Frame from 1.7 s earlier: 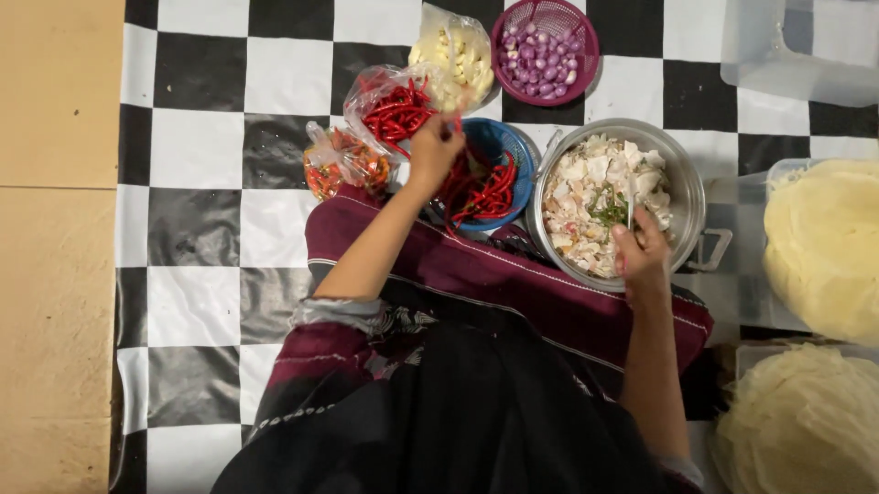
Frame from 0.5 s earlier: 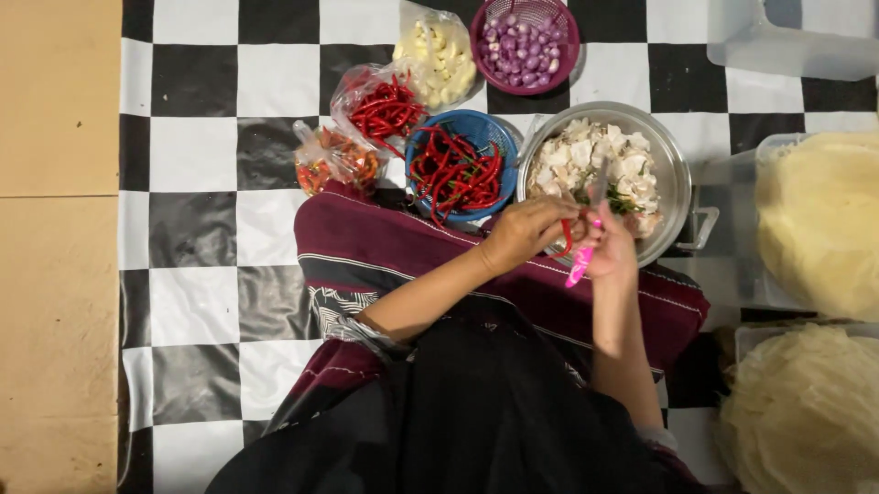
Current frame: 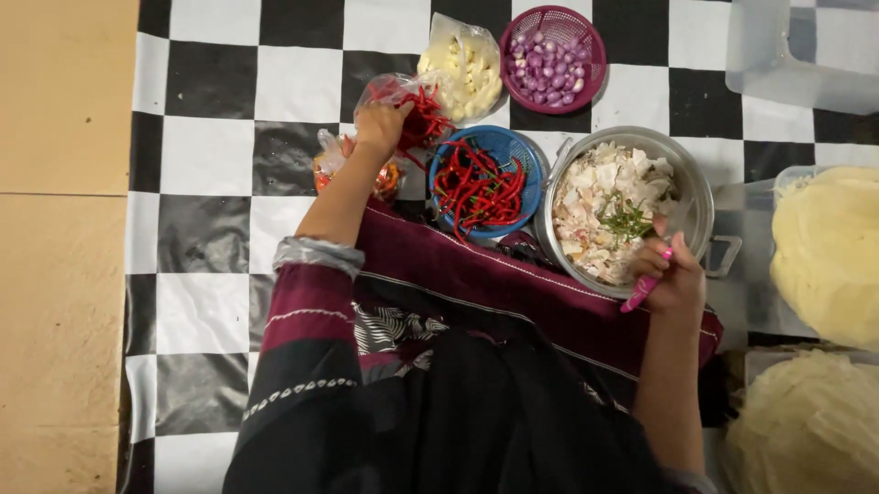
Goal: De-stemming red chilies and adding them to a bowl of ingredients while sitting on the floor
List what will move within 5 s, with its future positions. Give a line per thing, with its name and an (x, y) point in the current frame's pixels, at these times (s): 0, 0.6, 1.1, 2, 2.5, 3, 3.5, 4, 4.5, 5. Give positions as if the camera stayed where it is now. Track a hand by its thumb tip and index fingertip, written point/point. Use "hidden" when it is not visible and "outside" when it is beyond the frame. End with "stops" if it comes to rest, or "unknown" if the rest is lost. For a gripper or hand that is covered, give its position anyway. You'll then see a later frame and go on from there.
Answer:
pink-handled knife: (665, 257) (652, 248) (611, 251) (609, 252) (626, 245) (642, 255) (636, 245) (590, 243) (610, 252) (647, 252)
red chili pepper: hidden hidden (523, 160) (565, 248) (550, 268) hidden hidden hidden hidden hidden
red chili pepper: hidden hidden hidden hidden hidden hidden hidden (525, 184) (571, 228) (522, 176)
left hand: (385, 122)/(413, 103) (478, 183)/(474, 176) (522, 171)/(528, 154) (603, 213)/(597, 207) (599, 221)/(595, 212) (430, 123)/(440, 117) (469, 179)/(464, 168) (526, 192)/(534, 175) (578, 235)/(587, 220) (498, 181)/(505, 177)
right hand: (678, 236)/(665, 232) (668, 220)/(656, 234) (619, 233)/(612, 203) (610, 238)/(622, 207) (635, 218)/(626, 213) (646, 236)/(647, 223) (637, 222)/(640, 209) (590, 228)/(599, 195) (613, 231)/(617, 209) (659, 226)/(646, 228)

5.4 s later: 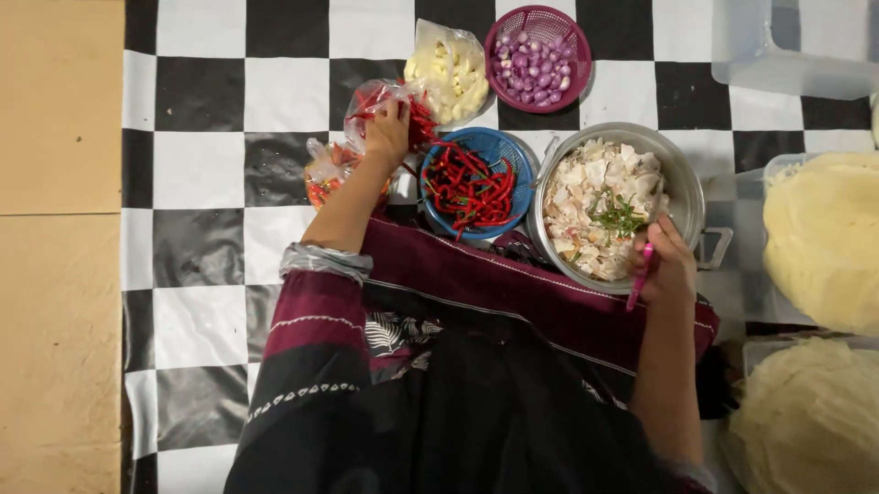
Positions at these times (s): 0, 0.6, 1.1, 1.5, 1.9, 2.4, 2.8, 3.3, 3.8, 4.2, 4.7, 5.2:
pink-handled knife: (650, 247) (643, 247) (639, 247) (610, 251) (591, 249) (600, 243) (658, 256) (659, 250) (650, 243) (603, 244) (611, 246) (587, 247)
red chili pepper: hidden hidden hidden (476, 161) (525, 185) (538, 196) hidden hidden hidden hidden hidden hidden
red chili pepper: hidden hidden hidden hidden hidden hidden hidden hidden (476, 142) (462, 143) (556, 205) (555, 175)
left hand: (400, 124)/(406, 106) (486, 173)/(490, 175) (482, 178)/(478, 178) (517, 174)/(506, 164) (577, 201)/(573, 189) (595, 222)/(595, 208) (380, 128)/(381, 125) (402, 111)/(407, 116) (475, 132)/(480, 130) (445, 122)/(447, 125) (556, 183)/(557, 163) (548, 168)/(540, 159)
right hand: (657, 226)/(662, 213) (645, 225)/(638, 214) (644, 226)/(637, 213) (613, 236)/(605, 206) (589, 236)/(602, 195) (609, 224)/(608, 223) (670, 232)/(660, 234) (667, 229)/(660, 216) (656, 223)/(650, 206) (609, 227)/(604, 199) (612, 235)/(619, 199) (587, 248)/(615, 203)

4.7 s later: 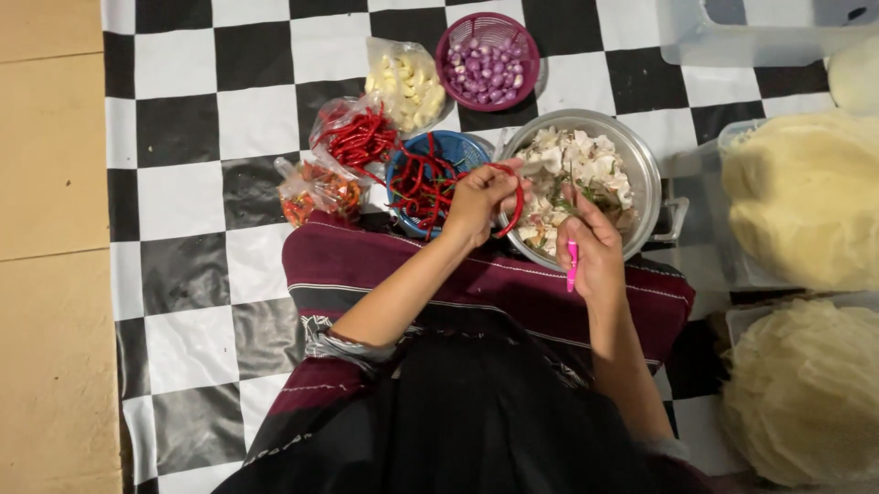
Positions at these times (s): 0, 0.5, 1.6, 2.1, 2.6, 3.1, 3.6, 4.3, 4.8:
pink-handled knife: (573, 233) (550, 236) (562, 242) (607, 223) (631, 214) (607, 211) (573, 233) stops
red chili pepper: (519, 200) (517, 173) (516, 188) hidden hidden hidden hidden hidden hidden
red chili pepper: hidden hidden hidden hidden hidden hidden (450, 152) (518, 174) (527, 185)
left hand: (516, 180)/(515, 161) (509, 166)/(502, 159) (548, 209)/(546, 201) (484, 198)/(495, 165) (362, 140)/(366, 116) (436, 184)/(435, 181) (462, 162)/(456, 150) (533, 176)/(520, 172) (546, 190)/(530, 180)
right hand: (572, 223)/(574, 188) (549, 237)/(572, 191) (561, 228)/(566, 199) (614, 203)/(595, 195) (608, 215)/(610, 214) (586, 216)/(597, 200) (570, 218)/(572, 198) (575, 221)/(572, 191) (580, 223)/(576, 198)

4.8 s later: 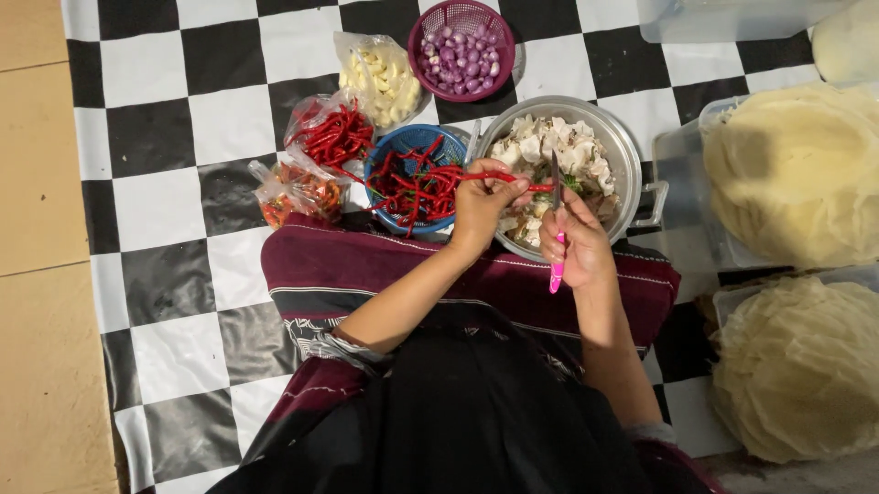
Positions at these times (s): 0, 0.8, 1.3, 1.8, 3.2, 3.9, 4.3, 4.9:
pink-handled knife: (559, 222) (606, 219) (587, 208) (588, 218) (559, 231) (589, 224) stops
left hand: (525, 181)/(509, 172) (336, 129)/(344, 118) (413, 163)/(415, 164) (421, 175)/(418, 172) (509, 209)/(518, 200) (352, 129)/(356, 120) (424, 139)/(426, 139) (388, 139)/(390, 121)
right hand: (560, 213)/(556, 187) (615, 194)/(603, 203) (594, 189)/(589, 201) (594, 196)/(575, 192) (556, 213)/(555, 195) (597, 201)/(592, 215) (592, 200)/(590, 211) (593, 196)/(583, 212)

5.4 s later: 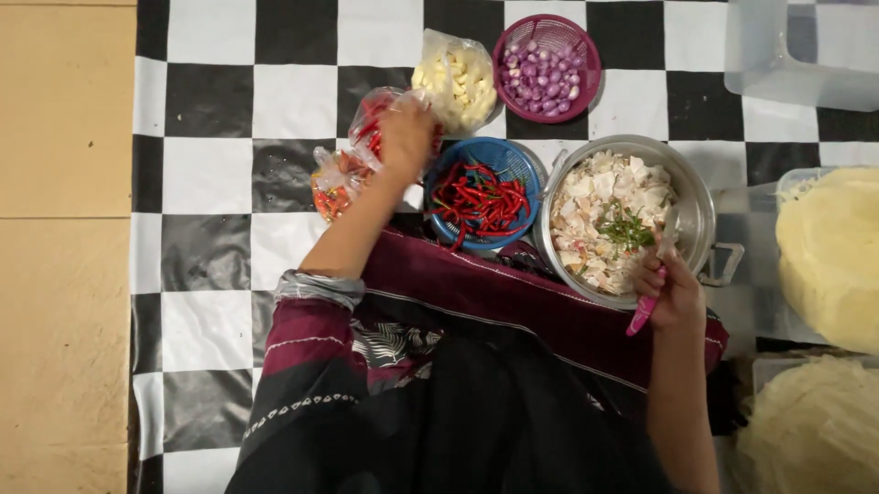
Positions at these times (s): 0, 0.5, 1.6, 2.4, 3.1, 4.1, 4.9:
pink-handled knife: (662, 269) (643, 255) (604, 265) (641, 255) (651, 263) (594, 270) (649, 265)
red chili pepper: hidden (466, 143) (566, 200) hidden hidden hidden hidden
left hand: (417, 137)/(427, 116) (461, 163)/(455, 155) (597, 231)/(592, 213) (398, 143)/(403, 111) (483, 176)/(483, 180) (584, 218)/(581, 206) (393, 126)/(396, 91)
right hand: (665, 252)/(655, 236) (647, 242)/(637, 221) (606, 250)/(618, 224) (654, 232)/(646, 241) (649, 249)/(668, 224) (592, 256)/(602, 221) (654, 251)/(641, 236)

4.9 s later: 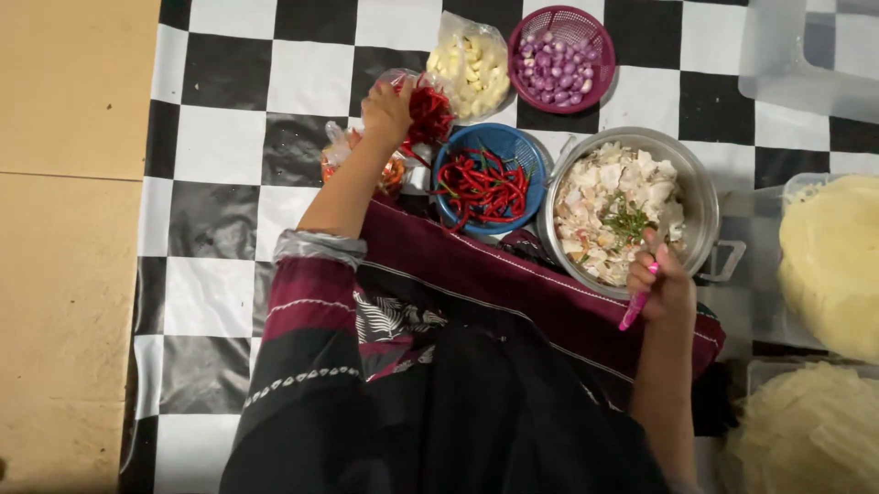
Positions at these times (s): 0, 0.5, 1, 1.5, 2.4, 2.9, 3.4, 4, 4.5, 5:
pink-handled knife: (654, 265) (646, 253) (644, 263) (604, 259) (630, 257) (653, 261) (645, 258) (585, 265) (611, 266) (612, 268)
red chili pepper: hidden hidden hidden hidden hidden hidden hidden (556, 194) (577, 214) (594, 219)
left hand: (406, 113)/(412, 79) (458, 152)/(461, 144) (454, 161)/(454, 157) (554, 185)/(553, 175) (546, 204)/(557, 201) (421, 117)/(431, 84) (468, 159)/(468, 162) (556, 201)/(558, 192) (575, 222)/(569, 214) (603, 232)/(605, 217)
right hand: (659, 251)/(647, 236) (652, 238)/(641, 220) (648, 243)/(639, 223) (606, 248)/(603, 212) (641, 238)/(622, 226) (660, 246)/(639, 228) (652, 243)/(636, 223) (584, 259)/(605, 212) (613, 255)/(627, 215) (613, 251)/(621, 216)

